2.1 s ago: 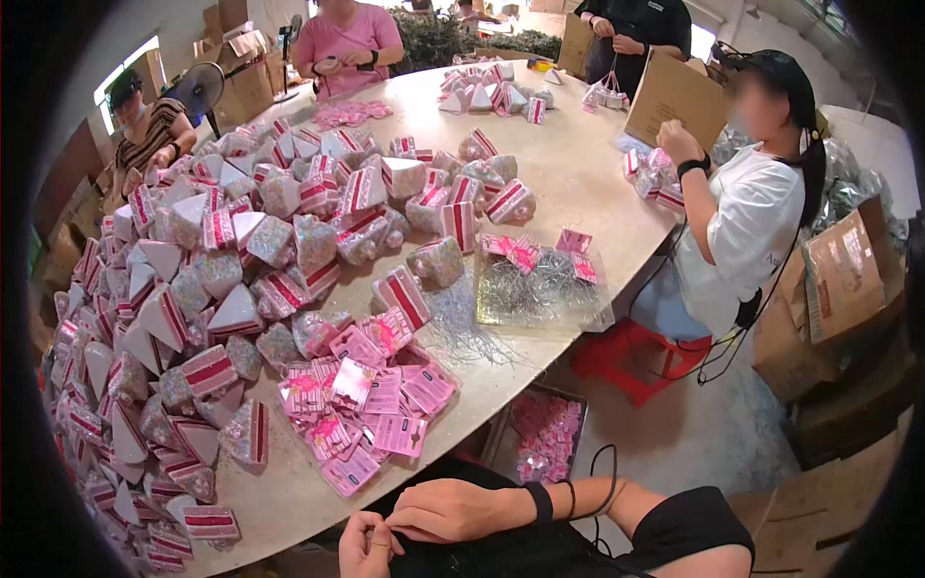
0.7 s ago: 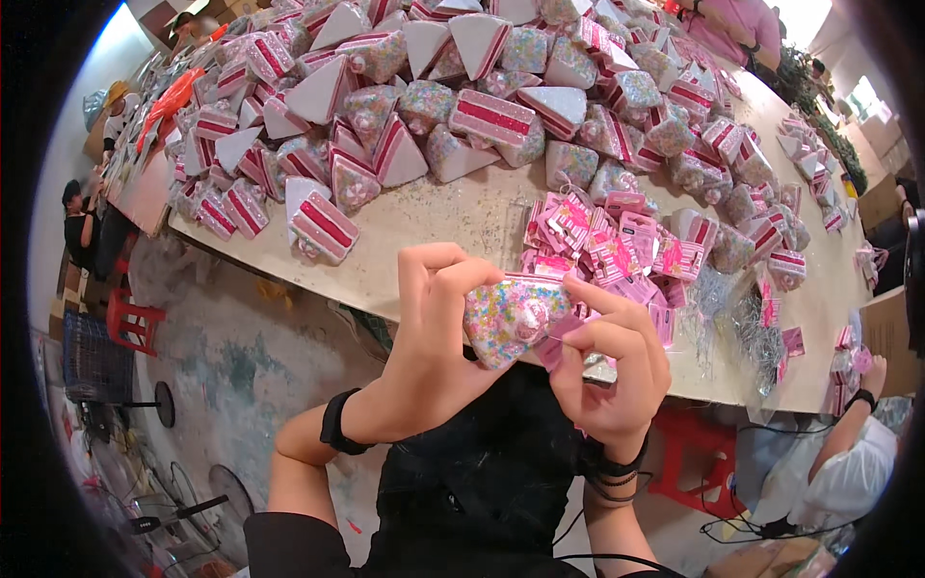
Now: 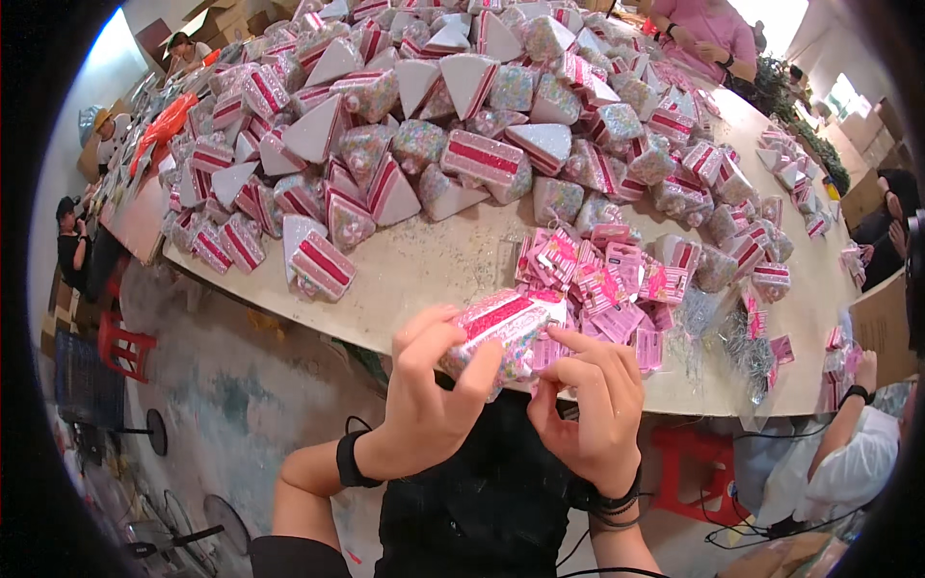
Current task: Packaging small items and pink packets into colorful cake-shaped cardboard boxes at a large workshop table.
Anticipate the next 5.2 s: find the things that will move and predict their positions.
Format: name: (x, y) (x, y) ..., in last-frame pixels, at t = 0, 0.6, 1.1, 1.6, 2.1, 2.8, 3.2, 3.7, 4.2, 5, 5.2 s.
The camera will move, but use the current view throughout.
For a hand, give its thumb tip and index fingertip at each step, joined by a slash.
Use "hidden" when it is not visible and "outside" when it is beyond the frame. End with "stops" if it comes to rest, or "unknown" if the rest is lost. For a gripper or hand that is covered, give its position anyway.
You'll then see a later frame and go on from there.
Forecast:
glittery cake-slice ornament: (499, 332) (531, 339) (519, 341) (555, 353) (574, 395) (594, 452) (786, 299) (819, 302) (838, 273) stops
glittery cake-slice ornament: (321, 266) (321, 266) (321, 266) (321, 266) (321, 266) (321, 266) (321, 266) (303, 262) (342, 283) (522, 469) (500, 472)
left hand: (478, 361)/(497, 341) (517, 358)/(523, 319) (504, 361)/(515, 323) (503, 366)/(506, 343) (508, 399)/(515, 375) (538, 465)/(555, 382) (454, 367)/(427, 318) (300, 250)/(271, 226) (323, 296)/(311, 259) (519, 489)/(538, 459) (494, 485)/(505, 459)
right hand: (545, 380)/(552, 368) (570, 368)/(582, 355) (556, 375)/(566, 366) (535, 396)/(544, 372) (549, 442)/(544, 419) (545, 476)/(562, 405) (779, 327)/(804, 303) (781, 335)/(803, 321) (769, 363)/(770, 357) (746, 354)/(754, 337) (757, 353)/(762, 342)

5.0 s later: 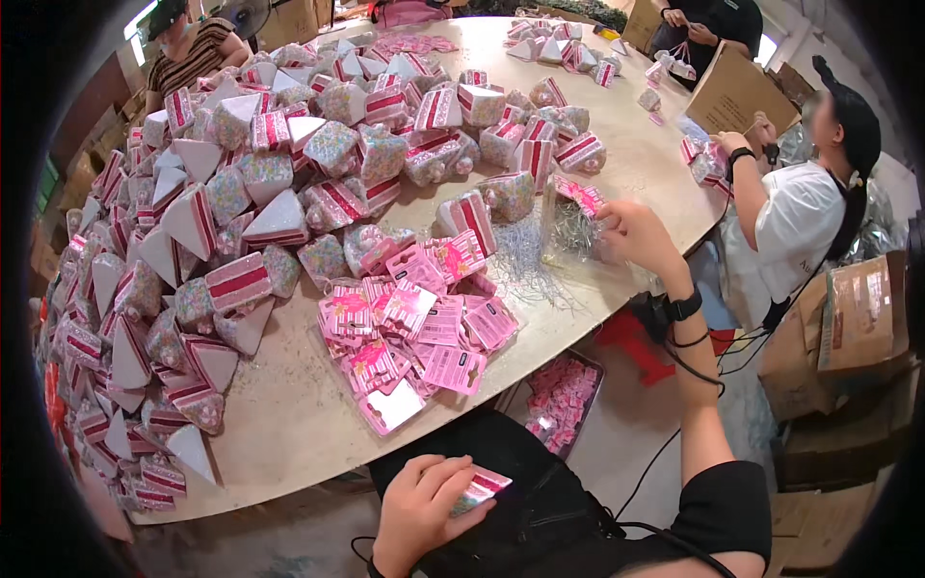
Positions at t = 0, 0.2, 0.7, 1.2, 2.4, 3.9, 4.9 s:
glittery cake-slice ornament: (480, 488) (473, 498) (481, 497) (486, 499) (481, 499) (452, 461) (455, 459)
left hand: (491, 506)/(479, 477) (477, 512)/(463, 488) (483, 512)/(471, 485) (488, 514)/(478, 484) (487, 511)/(472, 479) (462, 474)/(446, 439) (460, 469)/(447, 439)
right hand: (603, 236)/(600, 216) (612, 230)/(610, 216) (622, 206)/(622, 202) (594, 244)/(594, 234) (592, 182)/(588, 167) (524, 291)/(518, 280) (517, 261)/(519, 263)

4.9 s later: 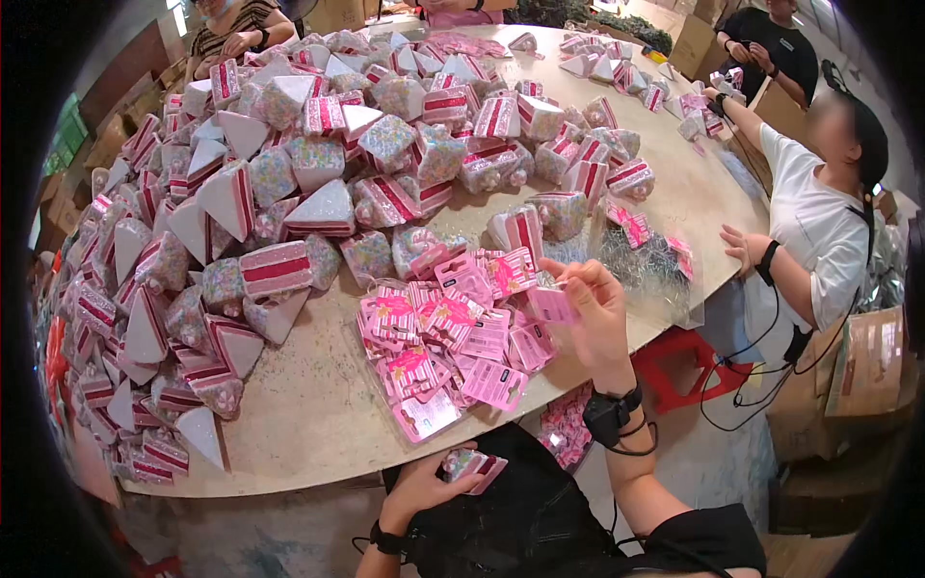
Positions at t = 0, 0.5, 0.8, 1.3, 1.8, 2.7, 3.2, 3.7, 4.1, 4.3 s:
glittery cake-slice ornament: (474, 468) (493, 532) (478, 502) (477, 501) (484, 509) (481, 510) (498, 517) (517, 506) (511, 511) (509, 513)
pink card hang tag: (551, 303) (549, 446) hidden hidden hidden hidden hidden hidden hidden hidden
left hand: (479, 479)/(469, 448) (509, 525)/(498, 511) (501, 504)/(479, 482) (497, 499)/(484, 466) (498, 507)/(492, 487) (492, 503)/(486, 502) (498, 538)/(500, 496) (522, 520)/(508, 489) (525, 526)/(510, 493) (510, 523)/(502, 508)
right hand: (570, 282)/(571, 284) (523, 463)/(516, 453) (505, 482)/(503, 477) (497, 486)/(491, 486) (503, 493)/(497, 494) (508, 507)/(509, 496) (550, 470)/(553, 467) (538, 501)/(535, 495) (534, 516)/(537, 509) (526, 519)/(532, 511)

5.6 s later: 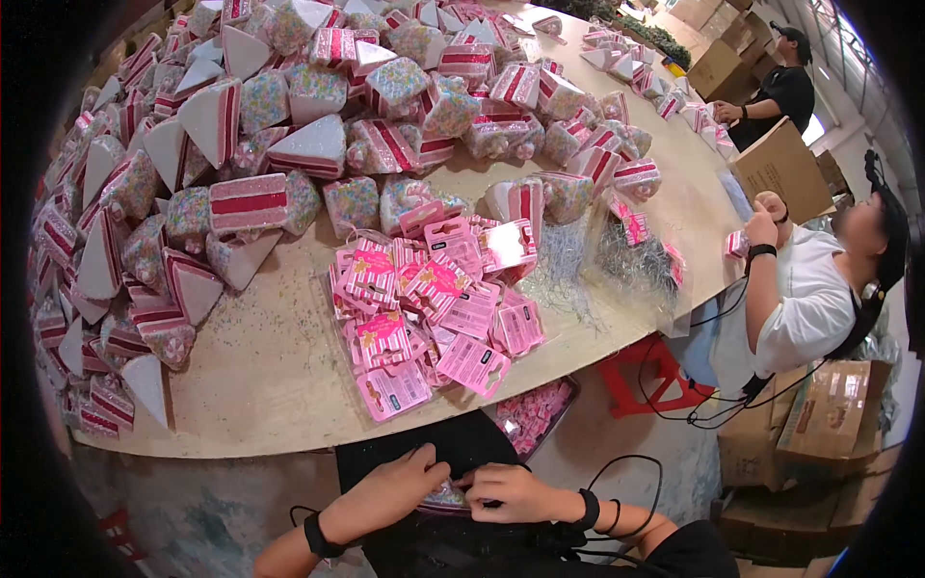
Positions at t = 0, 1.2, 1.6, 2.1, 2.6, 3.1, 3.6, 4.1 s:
glittery cake-slice ornament: (445, 499) (471, 485) (469, 485) (471, 482) (478, 484) (477, 487) (468, 492) (524, 467)
left hand: (433, 490)/(434, 479) (467, 513)/(470, 474) (465, 512)/(468, 474) (468, 513)/(473, 481) (472, 513)/(477, 480) (473, 512)/(477, 482) (467, 518)/(473, 496) (456, 507)/(445, 466)
right hand: (471, 507)/(471, 500) (497, 479)/(500, 468) (491, 479)/(493, 469) (495, 482)/(496, 475) (500, 489)/(502, 480) (501, 485)/(498, 480) (487, 500)/(489, 486) (538, 503)/(507, 431)

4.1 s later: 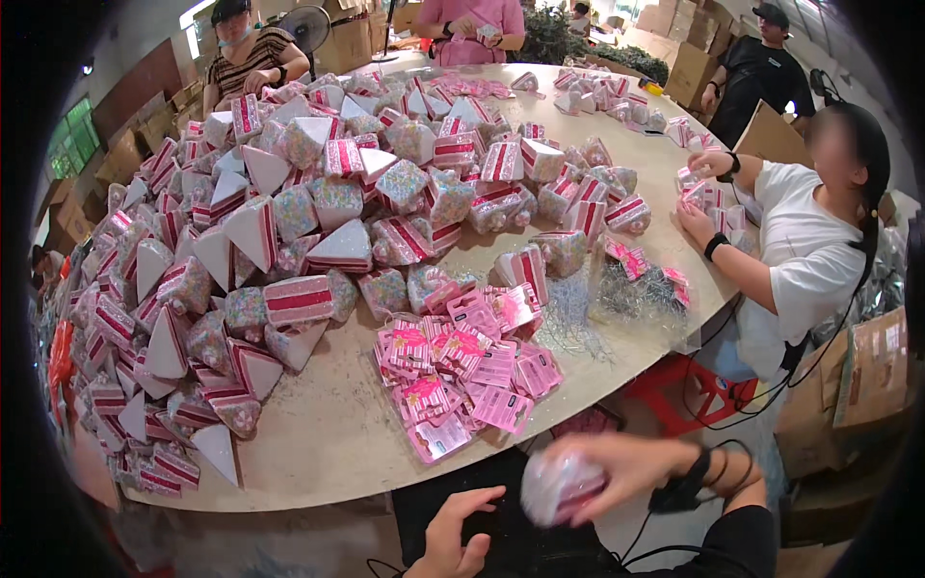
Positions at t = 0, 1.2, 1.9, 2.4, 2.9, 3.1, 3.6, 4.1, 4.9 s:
glittery cake-slice ornament: (217, 451) (225, 446) (368, 515) (514, 539) (514, 526) (514, 523) (511, 508) (513, 502) (520, 512)
pink card hang tag: hidden hidden hidden (517, 329) (555, 318) (633, 349) (648, 392) (629, 366) hidden
left hand: (502, 529)/(490, 494) (240, 453)/(200, 435) (349, 547)/(346, 476) (486, 553)/(507, 509) (535, 554)/(507, 502) (523, 547)/(510, 505) (519, 547)/(536, 518) (525, 539)/(538, 513) (533, 537)/(526, 497)
right hand: (577, 519)/(542, 460) (539, 363)/(535, 344) (502, 374)/(492, 332) (530, 319)/(527, 305) (584, 309)/(581, 312) (666, 308)/(645, 312) (653, 360)/(640, 367) (616, 365)/(619, 350) (632, 335)/(638, 326)

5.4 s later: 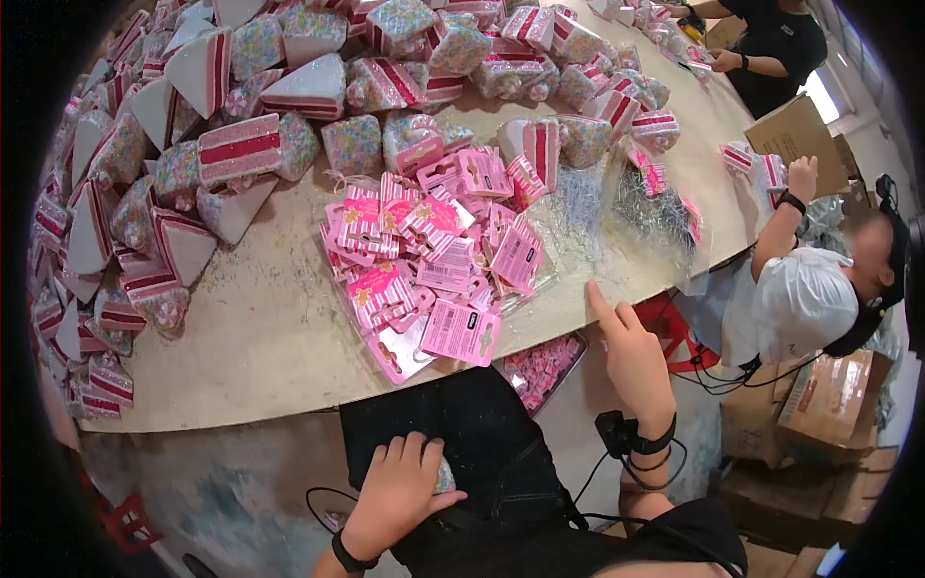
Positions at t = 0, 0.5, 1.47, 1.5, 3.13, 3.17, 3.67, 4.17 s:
glittery cake-slice ornament: (442, 475) (437, 477) (441, 482) (438, 477) hidden hidden (421, 457) (421, 457)
pink card hang tag: hidden hidden hidden hidden (559, 415) (555, 426) (475, 430) (454, 430)
thin silver string: hidden (595, 269) (477, 388) (477, 384) hidden hidden (497, 415) (491, 415)
left hand: (462, 500)/(440, 442) (461, 505)/(447, 433) (469, 484)/(443, 434) (467, 477)/(440, 429) (561, 426)/(570, 369) (558, 453)/(567, 386) (464, 431)/(460, 415) (452, 427)/(449, 413)
right hand: (612, 337)/(596, 288) (618, 332)/(606, 281) (459, 438)/(459, 427) (457, 443)/(457, 432) (558, 402)/(568, 394) (562, 394)/(574, 385) (519, 392)/(523, 383) (504, 409)/(505, 404)

